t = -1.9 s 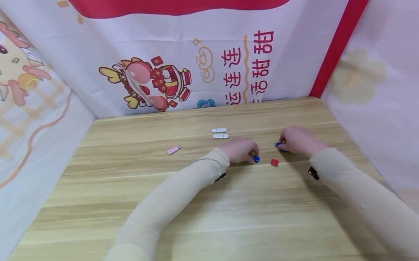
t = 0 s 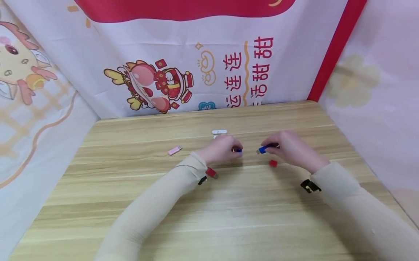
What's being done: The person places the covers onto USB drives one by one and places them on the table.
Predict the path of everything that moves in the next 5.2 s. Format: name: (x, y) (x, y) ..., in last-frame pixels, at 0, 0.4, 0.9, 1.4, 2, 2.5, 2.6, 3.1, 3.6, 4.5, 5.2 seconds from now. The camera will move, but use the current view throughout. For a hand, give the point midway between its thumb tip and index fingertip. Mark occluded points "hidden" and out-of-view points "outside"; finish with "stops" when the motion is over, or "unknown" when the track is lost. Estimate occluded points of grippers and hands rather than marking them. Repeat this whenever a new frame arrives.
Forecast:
blue USB drive: (264, 149) (256, 159) (243, 167) (239, 170) (236, 171) (232, 172) (232, 172) (232, 170) (235, 171) (237, 172) (234, 175)
blue USB cap: (238, 150) (228, 157) (224, 166) (223, 172) (222, 172) (221, 172) (222, 172) (223, 170) (224, 172) (224, 175) (222, 175)
left hand: (239, 154) (229, 158) (225, 168) (225, 172) (224, 172) (224, 173) (224, 173) (225, 171) (224, 172) (224, 175) (223, 177)
right hand: (260, 150) (252, 159) (241, 168) (237, 170) (234, 171) (226, 172) (226, 173) (228, 170) (227, 172) (229, 174) (230, 176)

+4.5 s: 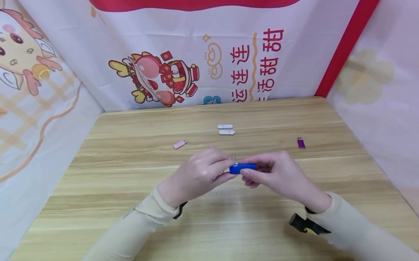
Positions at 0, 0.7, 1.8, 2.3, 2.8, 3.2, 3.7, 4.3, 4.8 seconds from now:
blue USB drive: (246, 167) (243, 171) (238, 171) (237, 182) (238, 192) (238, 193) (237, 184) (231, 146) (227, 138)
blue USB cap: (234, 170) (231, 171) (228, 171) (227, 182) (228, 192) (228, 193) (228, 184) (224, 145) (222, 138)
left hand: (233, 170) (232, 172) (231, 172) (228, 186) (227, 197) (227, 198) (228, 188) (224, 149) (220, 139)
right hand: (238, 169) (238, 172) (234, 172) (233, 184) (234, 194) (234, 196) (234, 187) (229, 150) (224, 140)

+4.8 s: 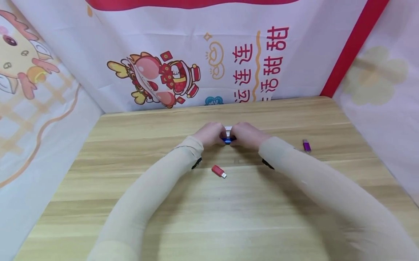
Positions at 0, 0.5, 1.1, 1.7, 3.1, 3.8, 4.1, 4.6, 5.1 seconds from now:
red USB drive: (219, 172) (219, 172) (219, 172) (220, 175) (220, 176) (220, 178) (221, 179) (227, 188) (230, 197)
red USB cap: (285, 165) (285, 165) (285, 165) (287, 166) (288, 167) (284, 169) (277, 171) (263, 184) (256, 192)
left hand: (223, 142) (219, 140) (212, 161) (214, 173) (216, 177) (216, 179) (217, 181) (222, 189) (226, 198)
right hand: (227, 143) (230, 138) (267, 149) (281, 165) (282, 169) (276, 172) (270, 172) (255, 184) (250, 191)

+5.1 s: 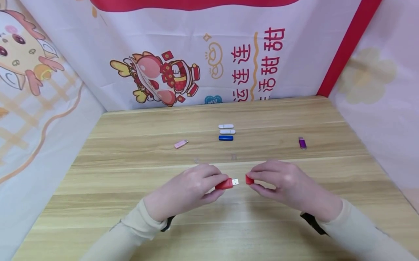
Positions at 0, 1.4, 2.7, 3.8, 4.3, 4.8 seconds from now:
red USB cap: (249, 179) (240, 187) (238, 185) (240, 182) stops
left hand: (223, 189) (226, 191) (227, 185) stops
right hand: (245, 182) (236, 190) (234, 187) (235, 184) stops

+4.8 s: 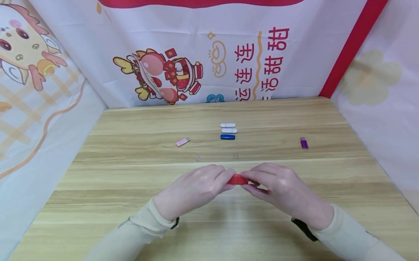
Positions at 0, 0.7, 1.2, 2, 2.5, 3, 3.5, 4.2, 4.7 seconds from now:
red USB drive: (236, 180) (237, 178) (233, 176) (233, 190) (232, 173) (232, 144) stops
red USB cap: (244, 181) (245, 179) (241, 177) (241, 189) (240, 173) (238, 144) stops
left hand: (230, 182) (231, 179) (228, 177) (229, 193) (231, 174) (229, 146) (228, 145) (233, 147) (236, 159)
right hand: (238, 182) (239, 179) (233, 178) (234, 192) (234, 176) (232, 148) (231, 145) (256, 130) (295, 137)

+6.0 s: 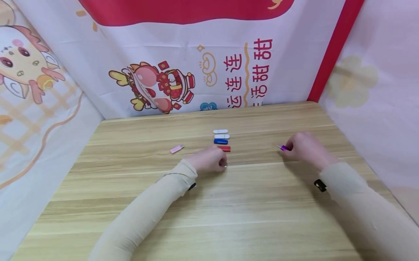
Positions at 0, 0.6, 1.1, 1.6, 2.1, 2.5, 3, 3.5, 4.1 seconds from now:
purple USB drive: (285, 148) (258, 152) (238, 166) (227, 174) (224, 175) (224, 176) (224, 177) (223, 174) (224, 172)
clear USB cap: (225, 165) (216, 160) (209, 168) (205, 171) (206, 172) (207, 173) (211, 174) (211, 171) (212, 169)
left hand: (221, 167) (215, 165) (211, 173) (210, 176) (210, 177) (211, 178) (214, 179) (214, 178) (216, 174)
right hand: (280, 154) (255, 155) (236, 170) (224, 177) (221, 179) (222, 181) (222, 181) (221, 181) (221, 174)

